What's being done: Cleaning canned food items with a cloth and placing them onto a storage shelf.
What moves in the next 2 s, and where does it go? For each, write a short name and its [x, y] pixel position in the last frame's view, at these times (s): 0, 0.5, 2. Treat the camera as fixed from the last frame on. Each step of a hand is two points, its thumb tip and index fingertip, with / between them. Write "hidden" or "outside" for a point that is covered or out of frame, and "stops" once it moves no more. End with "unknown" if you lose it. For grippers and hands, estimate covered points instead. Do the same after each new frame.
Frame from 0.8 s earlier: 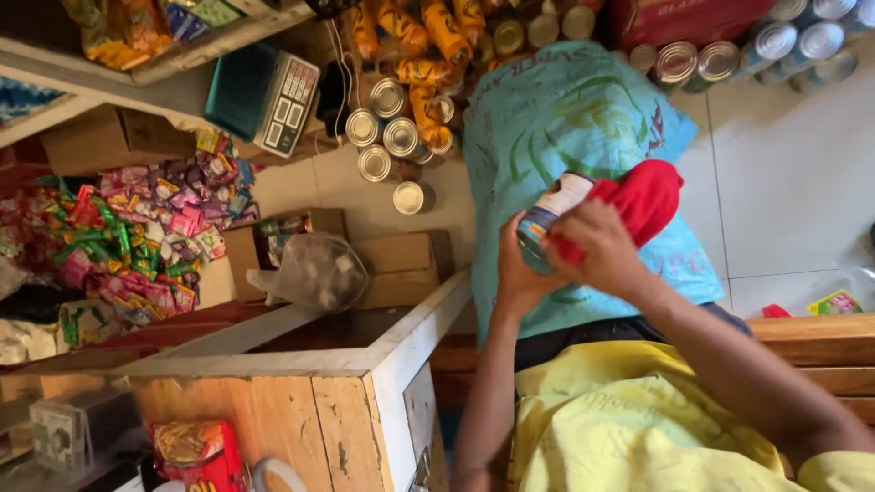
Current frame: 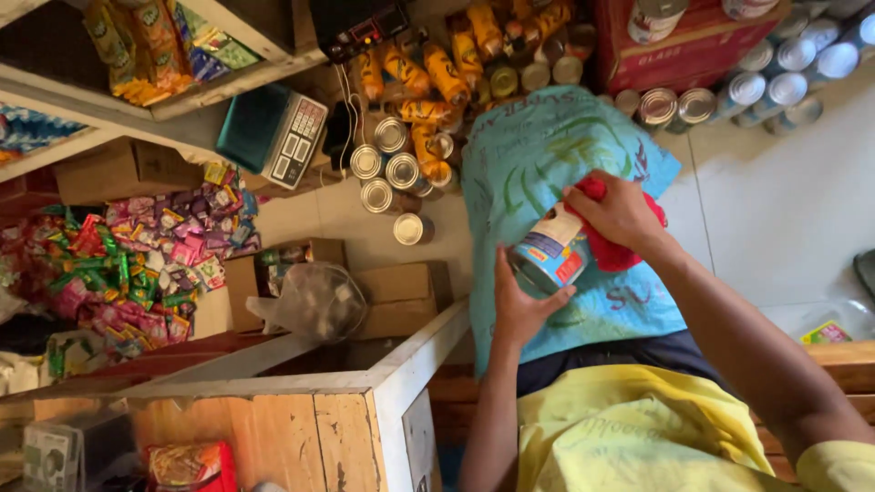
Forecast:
left hand: [572, 289]/[498, 244] [572, 287]/[514, 234] [576, 294]/[523, 245]
right hand: [568, 194]/[580, 185] [551, 253]/[563, 232] [551, 276]/[556, 260]

